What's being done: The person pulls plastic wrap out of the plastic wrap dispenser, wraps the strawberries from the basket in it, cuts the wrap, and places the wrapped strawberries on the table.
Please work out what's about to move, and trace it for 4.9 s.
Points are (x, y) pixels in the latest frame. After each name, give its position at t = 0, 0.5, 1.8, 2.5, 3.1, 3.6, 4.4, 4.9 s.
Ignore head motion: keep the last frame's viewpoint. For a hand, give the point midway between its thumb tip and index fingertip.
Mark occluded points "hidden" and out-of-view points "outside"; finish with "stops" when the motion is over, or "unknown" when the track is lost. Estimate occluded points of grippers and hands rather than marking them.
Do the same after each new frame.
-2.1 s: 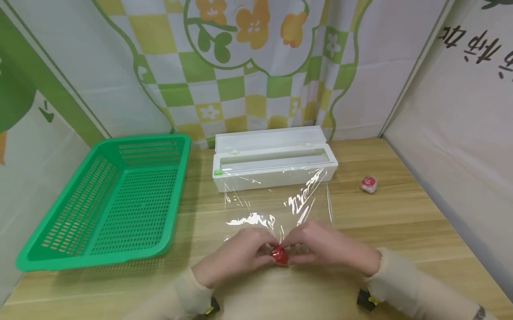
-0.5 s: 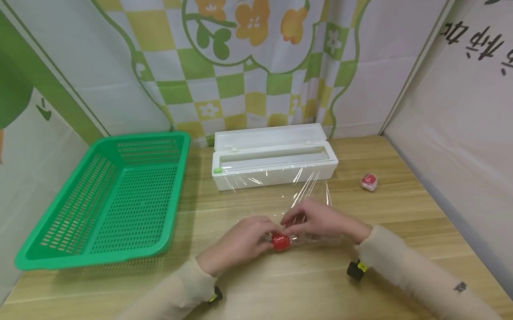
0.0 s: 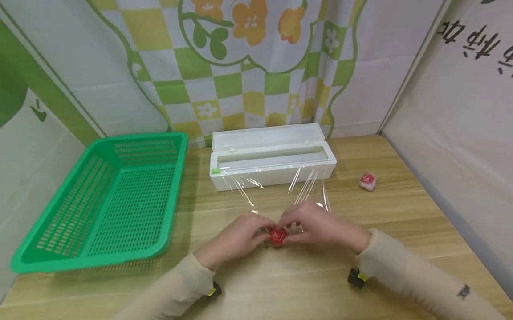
red strawberry: (277, 236) (278, 232) (276, 221) (275, 217) (274, 211) (272, 207) stops
sheet of clear plastic wrap: (277, 199) (276, 197) (276, 194) (275, 192) (275, 190) (273, 189) (271, 188) (269, 189)
left hand: (269, 232) (266, 225) (267, 219) (268, 218) (266, 207) (262, 200) (252, 202) (239, 199)
right hand: (271, 235) (271, 232) (272, 222) (271, 215) (273, 206) (265, 205) (261, 205) (261, 205)

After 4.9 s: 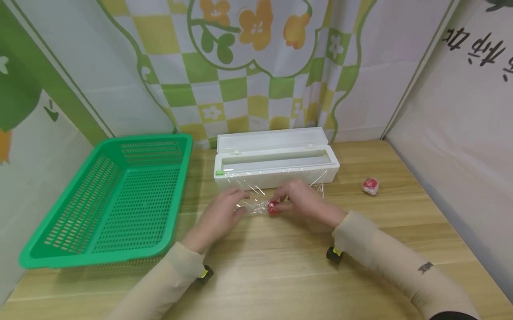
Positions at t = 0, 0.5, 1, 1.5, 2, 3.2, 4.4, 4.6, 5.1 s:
sheet of clear plastic wrap: (272, 191) (270, 192) (270, 193) (269, 193) (269, 200) (255, 201) (276, 197) stops
left hand: (242, 200) (231, 188) (229, 185) (228, 186) stops
right hand: (263, 207) (263, 207) (263, 207) (264, 207) (260, 195) (213, 174) (262, 170) (270, 170) (295, 168)

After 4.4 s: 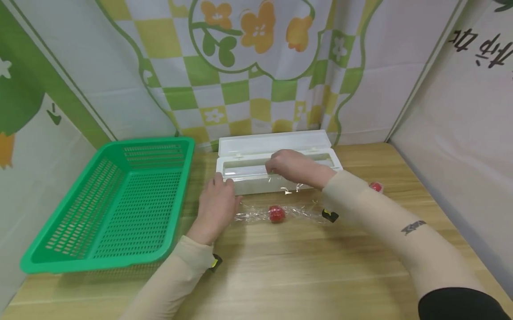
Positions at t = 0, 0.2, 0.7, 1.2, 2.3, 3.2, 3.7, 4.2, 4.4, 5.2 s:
red strawberry: (277, 214) (277, 214) (277, 214) (277, 214) (277, 214) (277, 214) (277, 214) (277, 211) (278, 214) (277, 225)
right hand: (264, 174) (272, 174) (297, 172) (308, 170) (329, 168) (310, 178) (277, 207) (268, 211) (269, 212) (268, 223)

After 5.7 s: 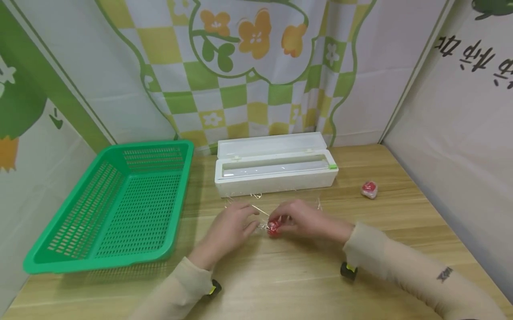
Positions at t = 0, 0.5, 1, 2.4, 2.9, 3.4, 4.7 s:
red strawberry: (273, 228) (272, 238) (271, 238) (268, 234) (269, 233) (267, 226) (263, 219)
sheet of clear plastic wrap: (269, 212) (269, 220) (269, 221) (269, 227) (270, 229) (268, 224) (265, 219)
left hand: (254, 216) (265, 238) (265, 237) (263, 234) (262, 233) (260, 224) (255, 216)

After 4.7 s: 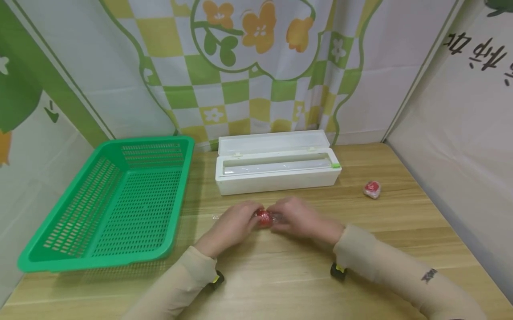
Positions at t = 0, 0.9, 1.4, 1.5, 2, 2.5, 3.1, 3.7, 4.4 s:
red strawberry: (264, 218) (270, 210) (258, 208) (257, 208) (256, 204) (258, 201) (264, 199) (260, 197) (255, 196)
sheet of clear plastic wrap: (266, 218) (275, 209) (273, 207) (272, 207) (268, 203) (266, 201) (269, 200) (272, 203) (267, 203)
left hand: (256, 215) (265, 213) (258, 209) (257, 208) (254, 205) (252, 199) (259, 192) (264, 196) (255, 193)
right hand: (262, 220) (264, 212) (261, 208) (262, 207) (266, 203) stops

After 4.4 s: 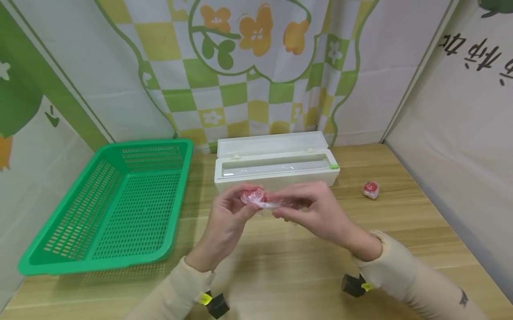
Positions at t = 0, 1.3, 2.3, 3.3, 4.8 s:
red strawberry: (253, 197) (259, 196) (262, 201) (266, 204) (266, 206)
sheet of clear plastic wrap: (265, 204) (270, 204) (281, 214) (286, 220) (286, 226)
left hand: (253, 195) (261, 195) (262, 197) (264, 201) (266, 203)

